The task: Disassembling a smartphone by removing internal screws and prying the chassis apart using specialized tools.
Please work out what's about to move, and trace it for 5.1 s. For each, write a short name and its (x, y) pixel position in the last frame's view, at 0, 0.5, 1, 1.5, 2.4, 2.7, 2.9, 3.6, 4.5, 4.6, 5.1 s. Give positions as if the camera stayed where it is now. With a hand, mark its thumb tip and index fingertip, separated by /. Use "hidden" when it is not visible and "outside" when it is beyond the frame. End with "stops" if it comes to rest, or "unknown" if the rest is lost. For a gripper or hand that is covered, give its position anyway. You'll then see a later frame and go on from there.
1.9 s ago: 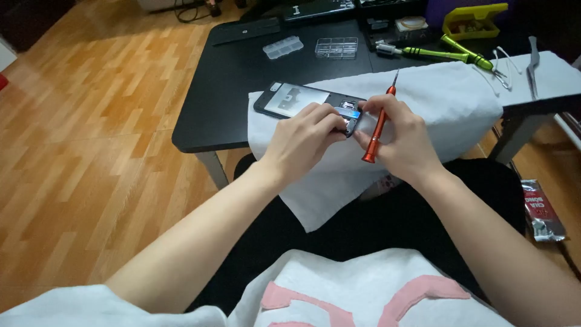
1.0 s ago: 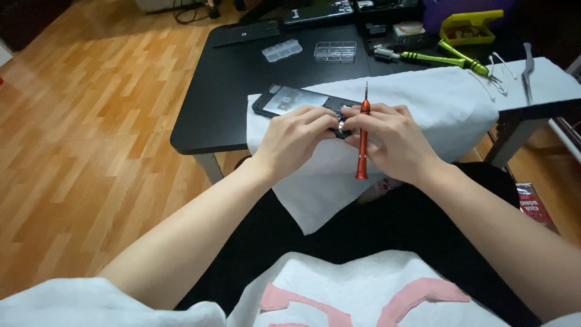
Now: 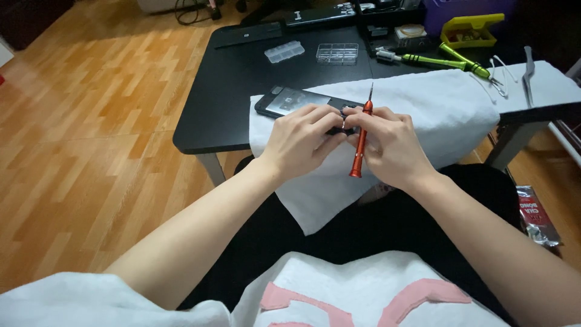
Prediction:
black smartphone: (310, 112) (311, 112) (312, 111) (311, 112) (308, 92) (317, 88) (311, 101) (320, 123) (324, 125) (323, 120) (322, 113)
red precision screwdriver: (362, 134) (375, 134) (381, 187) (375, 185) (372, 108) (378, 92) (387, 99) (440, 86) (443, 80) (443, 78) (413, 64)
left hand: (344, 135)/(340, 127) (345, 131)/(339, 129) (348, 127)/(340, 126) (347, 129)/(339, 127) (334, 113)/(335, 79) (355, 132)/(324, 44) (348, 138)/(359, 68) (339, 183)/(363, 119) (334, 180)/(365, 123) (337, 169)/(366, 116) (336, 161)/(353, 106)
right hand: (354, 137)/(341, 124) (357, 134)/(355, 112) (359, 168)/(367, 152) (357, 170)/(364, 157) (342, 101)/(347, 92) (341, 69)/(361, 75) (353, 75)/(367, 84) (417, 80)/(398, 98) (421, 73)/(411, 87) (419, 74)/(410, 82) (389, 68)/(389, 78)

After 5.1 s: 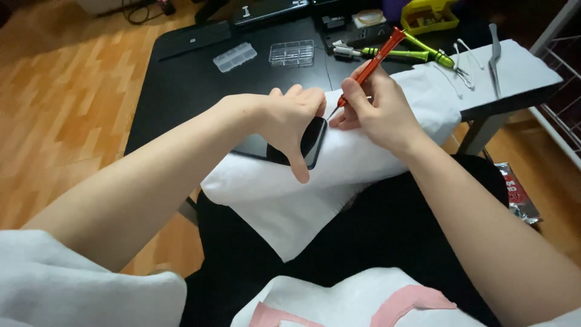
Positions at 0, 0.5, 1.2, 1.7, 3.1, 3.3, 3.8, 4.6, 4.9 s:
black smartphone: (275, 136) (272, 136) (269, 135) (270, 137) (268, 137) (268, 137) (263, 137) (261, 136) (258, 134)
red precision screwdriver: (368, 71) (357, 68) (351, 68) (351, 73) (364, 74) (365, 74) (337, 68) (373, 98) (367, 126)
left hand: (297, 190)/(310, 122) (300, 189)/(310, 121) (308, 183)/(332, 108) (309, 184)/(329, 113) (314, 181)/(318, 114) (315, 181)/(314, 115) (311, 172)/(320, 95) (288, 185)/(287, 107) (276, 177)/(278, 112)
right hand: (341, 79)/(345, 86) (330, 84)/(337, 89) (326, 86)/(341, 96) (327, 96)/(340, 98) (336, 83)/(344, 95) (338, 81)/(345, 92) (329, 84)/(333, 87) (348, 85)/(340, 85) (349, 140)/(356, 125)

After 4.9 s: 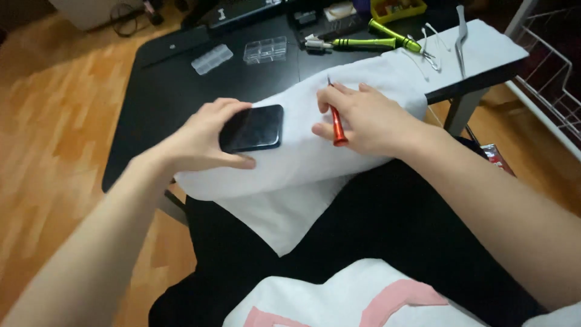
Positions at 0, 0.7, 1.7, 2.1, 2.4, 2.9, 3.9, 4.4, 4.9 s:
black smartphone: (231, 131) (200, 85) (235, 103) (229, 95) (225, 88) (224, 90) (224, 90) (234, 99) (232, 97)
red precision screwdriver: (335, 114) (293, 75) (449, 29) (281, 42) (271, 39) (499, 17) outside (320, 27) (306, 32)
large white towel: (295, 145) (269, 125) (271, 132) (271, 122) (274, 117) (280, 116) stops
left hand: (251, 171)/(250, 108) (226, 107)/(213, 69) (265, 117)/(246, 77) (259, 103)/(234, 71) (255, 95)/(230, 67) (144, 128)/(120, 138) (269, 85)/(234, 50) (274, 116)/(265, 72) (267, 118)/(265, 70)
right hand: (318, 129)/(325, 114) (279, 80)/(293, 75) (440, 15)/(454, 1) (263, 54)/(279, 36) (258, 51)/(269, 35) (484, 9)/(494, 7) outside (295, 24)/(295, 43) (284, 35)/(292, 43)

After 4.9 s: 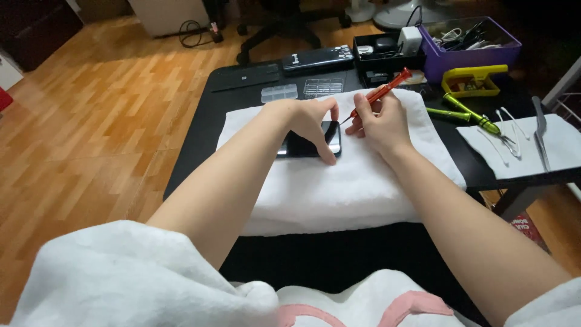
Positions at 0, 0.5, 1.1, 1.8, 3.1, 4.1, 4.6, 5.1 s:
red precision screwdriver: (378, 94) (373, 95) (377, 94) (370, 93) (373, 95) (357, 93) (361, 91) (374, 95)
right hand: (357, 94)/(361, 101) (351, 96)/(359, 102) (352, 93)/(360, 100) (350, 97)/(358, 101) (348, 99)/(356, 102) (340, 97)/(351, 101) (343, 96)/(350, 103) (348, 98)/(358, 105)

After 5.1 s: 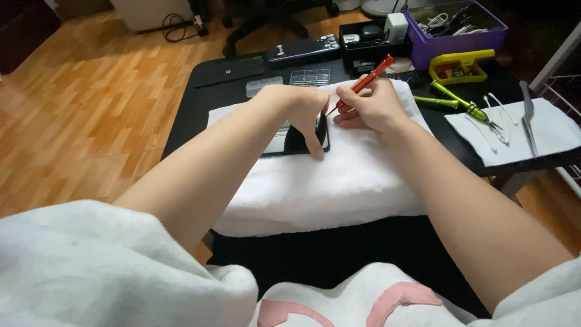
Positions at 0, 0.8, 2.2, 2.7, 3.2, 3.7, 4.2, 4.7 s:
red precision screwdriver: (361, 84) (337, 72) (340, 87) (378, 87) (374, 89) stops
right hand: (335, 89)/(345, 96) (321, 94)/(327, 95) (329, 104)/(336, 105) (353, 87)/(354, 94) (349, 92)/(350, 100) (361, 81)/(351, 100) (358, 82)/(350, 101) (358, 85)/(351, 101)

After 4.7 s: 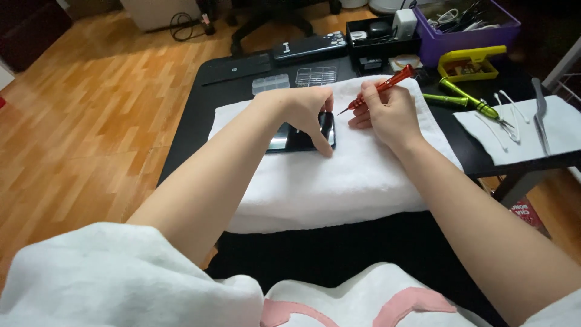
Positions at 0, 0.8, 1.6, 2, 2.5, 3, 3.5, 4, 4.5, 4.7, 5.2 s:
red precision screwdriver: (378, 89) (373, 87) (356, 82) (368, 78) (353, 86) (368, 91) (367, 90) (371, 88) (366, 89) (367, 88) (376, 89)
left hand: (324, 163)/(327, 114) (320, 165)/(325, 111) (328, 157)/(345, 104) (328, 158)/(330, 105) (329, 160)/(331, 112) (325, 161)/(325, 113) (323, 162)/(326, 113) (321, 163)/(327, 112) stops
right hand: (364, 82)/(356, 99) (352, 86)/(353, 97) (338, 87)/(344, 96) (354, 72)/(356, 85) (335, 88)/(343, 96) (347, 93)/(349, 100) (343, 91)/(349, 96) (349, 89)/(353, 98) (342, 93)/(348, 100) (343, 90)/(350, 96) (360, 80)/(359, 95)

